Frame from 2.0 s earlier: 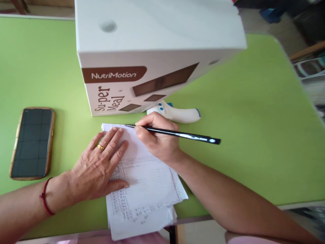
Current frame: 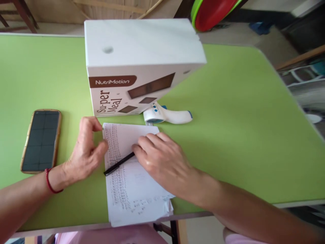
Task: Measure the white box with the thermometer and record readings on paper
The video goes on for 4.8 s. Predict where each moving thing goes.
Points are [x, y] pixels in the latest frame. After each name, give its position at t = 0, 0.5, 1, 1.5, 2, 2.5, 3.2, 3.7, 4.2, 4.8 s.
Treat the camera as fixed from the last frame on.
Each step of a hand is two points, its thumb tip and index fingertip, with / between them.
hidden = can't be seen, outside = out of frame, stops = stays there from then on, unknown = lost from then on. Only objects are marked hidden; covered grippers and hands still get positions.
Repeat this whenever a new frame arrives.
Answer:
white NutriMotion box: [138, 66] [142, 68] [131, 69] [134, 92] [138, 92] [139, 91] [140, 90] [140, 89] [132, 66] [126, 70]
white and blue infrared thermometer: [167, 115] [165, 112] [184, 90] [155, 157] [156, 155] [159, 155] [158, 153] [164, 150] [200, 111] [165, 109]
black pen: [122, 162] [129, 153] stops
left hand: [103, 141]/[102, 132] [121, 115]/[102, 89] [124, 98]/[110, 83] [123, 112]/[114, 105] [127, 116]/[116, 105] [128, 115]/[117, 106] [129, 114]/[120, 106] [127, 116]/[113, 105] [120, 108]/[103, 92] [109, 113]/[100, 88]
right hand: [143, 146]/[138, 154] [164, 123]/[164, 110] [169, 106]/[188, 101] [135, 175]/[135, 163] [135, 176]/[132, 159] [135, 177]/[142, 169] [135, 174]/[141, 165] [137, 172]/[147, 157] [163, 133]/[178, 124] [162, 120]/[160, 111]

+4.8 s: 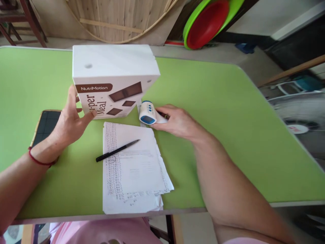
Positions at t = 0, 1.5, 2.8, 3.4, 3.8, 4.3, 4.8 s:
black pen: [118, 150] [217, 134] [147, 131] stops
left hand: [98, 114]/[91, 94] [112, 193]/[130, 146] [120, 184]/[126, 146] stops
right hand: [149, 125]/[148, 116] [154, 125]/[159, 125] [122, 126]/[126, 132] stops

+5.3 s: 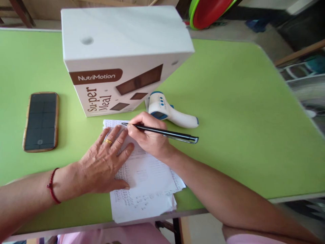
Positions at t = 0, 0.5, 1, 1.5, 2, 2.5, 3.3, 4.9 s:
white NutriMotion box: [122, 60] [122, 60] [122, 60] [122, 60] [122, 60] [122, 60] [122, 60] [117, 78]
white and blue infrared thermometer: [170, 111] [170, 111] [170, 111] [170, 111] [170, 111] [170, 111] [170, 111] [140, 141]
black pen: [160, 131] [163, 131] [162, 131] [166, 130] [168, 130] [165, 129] [169, 142] [130, 196]
left hand: [128, 186]/[131, 145] [128, 186]/[131, 145] [128, 185]/[131, 145] [128, 185]/[131, 145] [128, 186]/[131, 145] [128, 186]/[131, 145] [126, 185]/[130, 145] [101, 107]/[97, 102]
right hand: [127, 124]/[132, 131] [129, 123]/[133, 129] [128, 123]/[133, 130] [132, 122]/[135, 129] [133, 122]/[137, 128] [131, 123]/[134, 128] [138, 124]/[136, 124] [126, 152]/[127, 144]

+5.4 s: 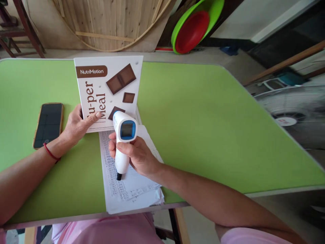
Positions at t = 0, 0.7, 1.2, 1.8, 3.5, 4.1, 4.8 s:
white NutriMotion box: [109, 91] [109, 92] [109, 91] [109, 92] [108, 82] stops
white and blue infrared thermometer: [124, 139] [124, 139] [124, 139] [122, 140] [148, 118] stops
black pen: [119, 176] [119, 176] [119, 176] [119, 176] [119, 176] [155, 122] [135, 132]
left hand: [104, 113]/[99, 109] [103, 113]/[99, 108] [102, 113]/[98, 108] [103, 114]/[97, 106] [98, 122]/[98, 115] [112, 141]/[114, 138] [115, 155]/[113, 146]
right hand: [113, 145]/[114, 145] [112, 146]/[115, 147] [112, 146]/[117, 146] [112, 151]/[115, 143] [132, 133]/[128, 133] [134, 128]/[135, 128] [119, 132]/[121, 135]

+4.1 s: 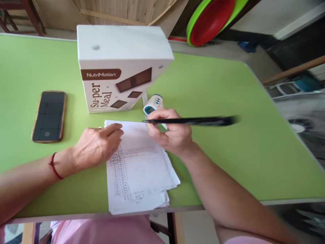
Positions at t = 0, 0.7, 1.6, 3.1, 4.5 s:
black pen: [189, 121] [155, 131] [153, 132] [156, 132] [160, 132]
left hand: [119, 138]/[120, 134] [119, 151]/[117, 142] stops
right hand: [144, 125]/[146, 125] [126, 127]/[128, 131] [126, 127]/[128, 131] [128, 126]/[129, 130] [130, 125]/[133, 130]

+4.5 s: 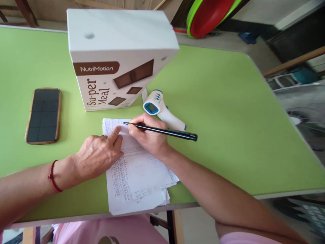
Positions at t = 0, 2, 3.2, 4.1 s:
white NutriMotion box: [119, 58] [116, 61] [124, 79] [123, 79]
white and blue infrared thermometer: [162, 111] [162, 111] [143, 137] [144, 138]
black pen: [160, 131] [117, 155] [116, 165] [116, 165]
left hand: [117, 148]/[115, 142] [112, 106]/[97, 82] [105, 105]/[100, 98] [109, 105]/[102, 100]
right hand: [129, 123]/[132, 128] [135, 132]/[126, 133] [126, 147]/[127, 147] [128, 148]/[130, 150]

